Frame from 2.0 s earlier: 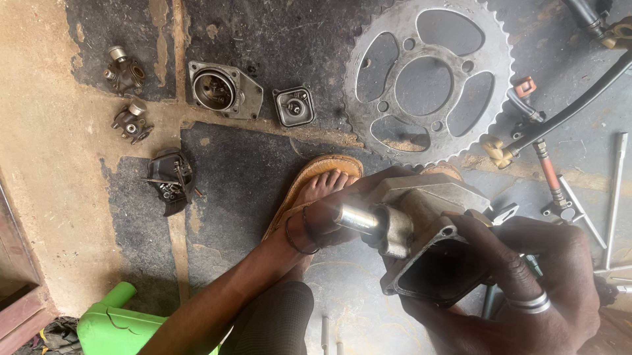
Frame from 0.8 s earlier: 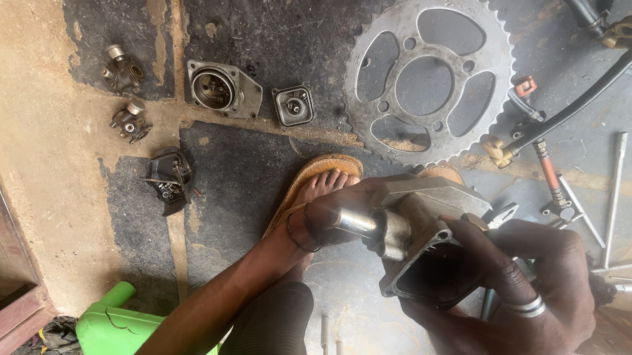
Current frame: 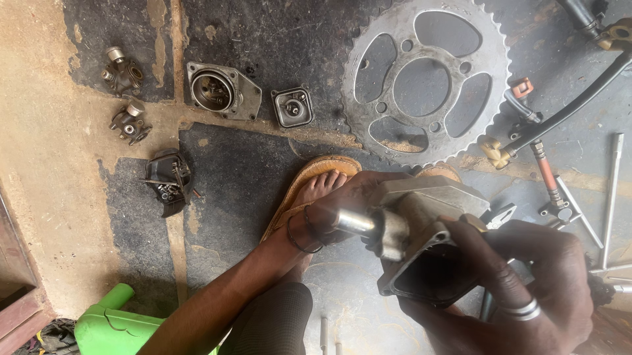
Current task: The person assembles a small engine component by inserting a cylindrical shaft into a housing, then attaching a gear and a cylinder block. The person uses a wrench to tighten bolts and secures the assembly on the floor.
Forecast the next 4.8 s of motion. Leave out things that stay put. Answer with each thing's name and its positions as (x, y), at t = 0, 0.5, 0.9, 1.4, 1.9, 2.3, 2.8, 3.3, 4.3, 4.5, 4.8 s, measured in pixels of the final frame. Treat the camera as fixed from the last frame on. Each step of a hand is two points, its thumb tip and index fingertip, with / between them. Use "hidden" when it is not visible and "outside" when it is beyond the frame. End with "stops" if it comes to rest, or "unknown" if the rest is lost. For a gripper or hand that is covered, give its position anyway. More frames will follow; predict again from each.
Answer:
grey metal gearbox housing: (423, 239) (419, 242) (420, 241) (425, 241) (441, 229) (424, 231) (427, 232) (427, 229) (422, 228) (421, 231) (428, 230)
left hand: (359, 213)/(400, 180) (370, 223)/(414, 183) (363, 218)/(399, 182) (370, 217)/(369, 182) (382, 181)/(402, 178) (375, 188)/(401, 169) (368, 190)/(401, 173) (369, 220)/(382, 193) (351, 173)/(393, 191) (353, 190)/(379, 179) (356, 197)/(361, 177)
right hand: (399, 280)/(455, 220) (407, 286)/(446, 225) (406, 288)/(446, 228) (403, 288)/(458, 228) (410, 262)/(481, 211) (408, 271)/(448, 222) (409, 273)/(452, 219) (411, 276)/(449, 221) (395, 279)/(426, 236) (395, 282)/(428, 239) (403, 264)/(440, 240)

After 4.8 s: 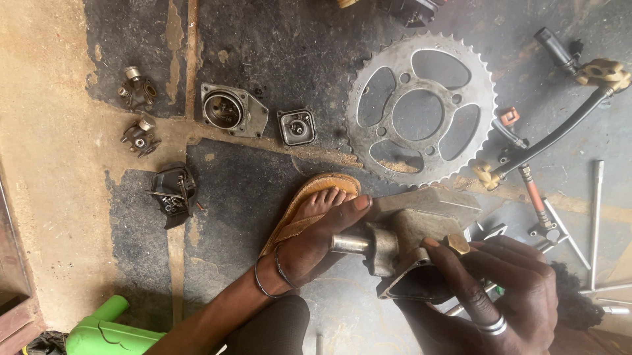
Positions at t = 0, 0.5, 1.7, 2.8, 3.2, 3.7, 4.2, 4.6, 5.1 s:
grey metal gearbox housing: (419, 242) (413, 236) (438, 158) (448, 119) (466, 131) (475, 155) (475, 155) (461, 156) (450, 159)
steel gear with shaft and bearing: hidden hidden (399, 131) (424, 116) (471, 140) (486, 158) (483, 160) (507, 170) (483, 166)
left hand: (352, 211)/(355, 193) (360, 253)/(365, 208) (355, 166)/(392, 101) (430, 178)/(447, 120) (439, 189)/(472, 146) (445, 215)/(471, 87) (441, 174)/(481, 77) (426, 181)/(455, 86) (442, 213)/(442, 81)
right hand: (398, 271)/(432, 246) (395, 275)/(423, 246) (402, 184)/(493, 157) (413, 172)/(488, 93) (426, 208)/(496, 103) (475, 218)/(553, 144) (461, 185)/(455, 145) (516, 208)/(504, 150) (486, 201)/(469, 138)

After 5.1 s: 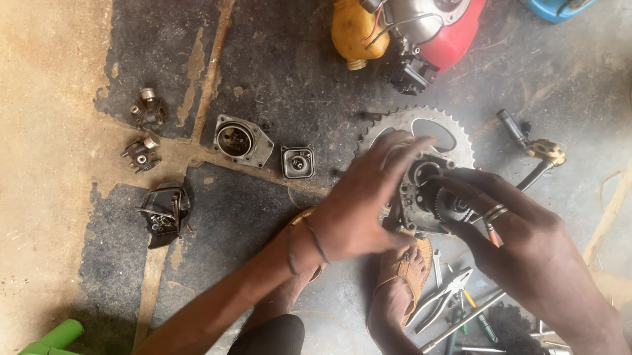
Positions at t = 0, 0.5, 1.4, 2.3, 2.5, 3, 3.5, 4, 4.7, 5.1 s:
steel gear with shaft and bearing: (452, 203) (498, 198) (530, 180) (507, 160) (507, 161) (523, 215) (494, 212) (497, 223) (528, 240) (520, 228)
left hand: (420, 240)/(431, 140) (382, 181)/(377, 181) (385, 183)/(380, 175) (379, 186)/(378, 187) (380, 185)/(379, 187) (386, 178)/(377, 190) (384, 171)/(374, 184) (385, 168)/(374, 187) (367, 154)/(361, 165) (364, 165)/(359, 166)
right hand: (454, 230)/(444, 182) (499, 222)/(513, 172) (512, 199)/(544, 168) (480, 161)/(479, 154) (473, 160)/(477, 152) (538, 185)/(514, 188) (483, 189)/(476, 205) (482, 196)/(476, 212) (562, 232)/(529, 221) (503, 246)/(502, 217)

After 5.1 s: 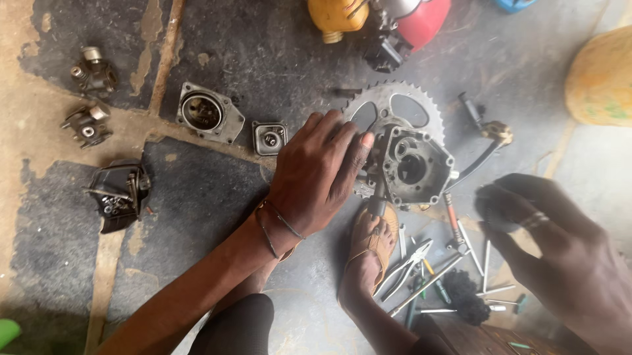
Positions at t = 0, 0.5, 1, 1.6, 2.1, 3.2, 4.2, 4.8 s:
steel gear with shaft and bearing: (502, 207) (441, 181) (432, 177) (436, 178) (434, 183) (422, 180) (432, 180) (429, 178)
left hand: (367, 141)/(355, 142) (345, 141)/(339, 138) (343, 155)/(333, 146) (365, 173)/(353, 158) (418, 192)/(404, 129) (383, 130)/(371, 115) (362, 127)/(352, 124) (363, 131)/(350, 125)
right hand: (485, 223)/(486, 197) (452, 217)/(428, 181) (440, 205)/(422, 184) (464, 200)/(413, 172) (428, 200)/(421, 162) (435, 189)/(439, 172) (422, 194)/(431, 164) (413, 202)/(434, 151)

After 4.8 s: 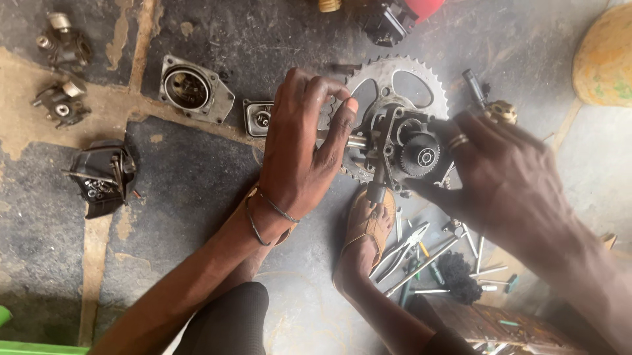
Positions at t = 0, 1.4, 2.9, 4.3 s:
steel T-handle socket wrench: (431, 260) (431, 260) (438, 264) (484, 260)
left hand: (354, 106)/(340, 101) (364, 113)/(353, 110) (412, 142)/(398, 100) (415, 145)/(399, 104)
right hand: (406, 181)/(427, 128) (414, 180)/(435, 148) (421, 281)/(418, 272) (372, 214)/(380, 205)

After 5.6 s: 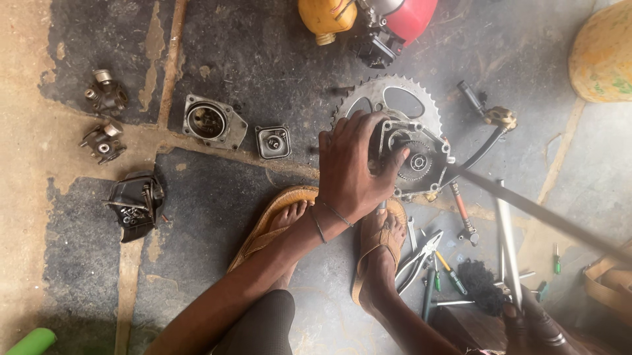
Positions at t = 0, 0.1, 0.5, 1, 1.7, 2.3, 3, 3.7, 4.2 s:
grey metal gearbox housing: (411, 159) (412, 157) (409, 156) (410, 154) (409, 145) stops
steel T-handle socket wrench: (510, 247) (519, 246) (568, 275) (509, 249) (463, 258) (432, 260) stops
left hand: (407, 150)/(388, 113) (408, 150)/(387, 115) (410, 148)/(388, 115) (405, 148)/(384, 114) (323, 129)/(318, 119) (407, 160)/(405, 157) (413, 153)/(413, 147) (412, 177)/(411, 177) (408, 172)/(406, 178)
right hand: (381, 224)/(393, 212) (381, 224)/(393, 212) (379, 226)/(391, 214) (374, 221)/(387, 211) (439, 281)/(435, 278) (427, 288)/(429, 285) (425, 281)/(427, 275) (422, 279)/(423, 272) (422, 278)/(423, 271)

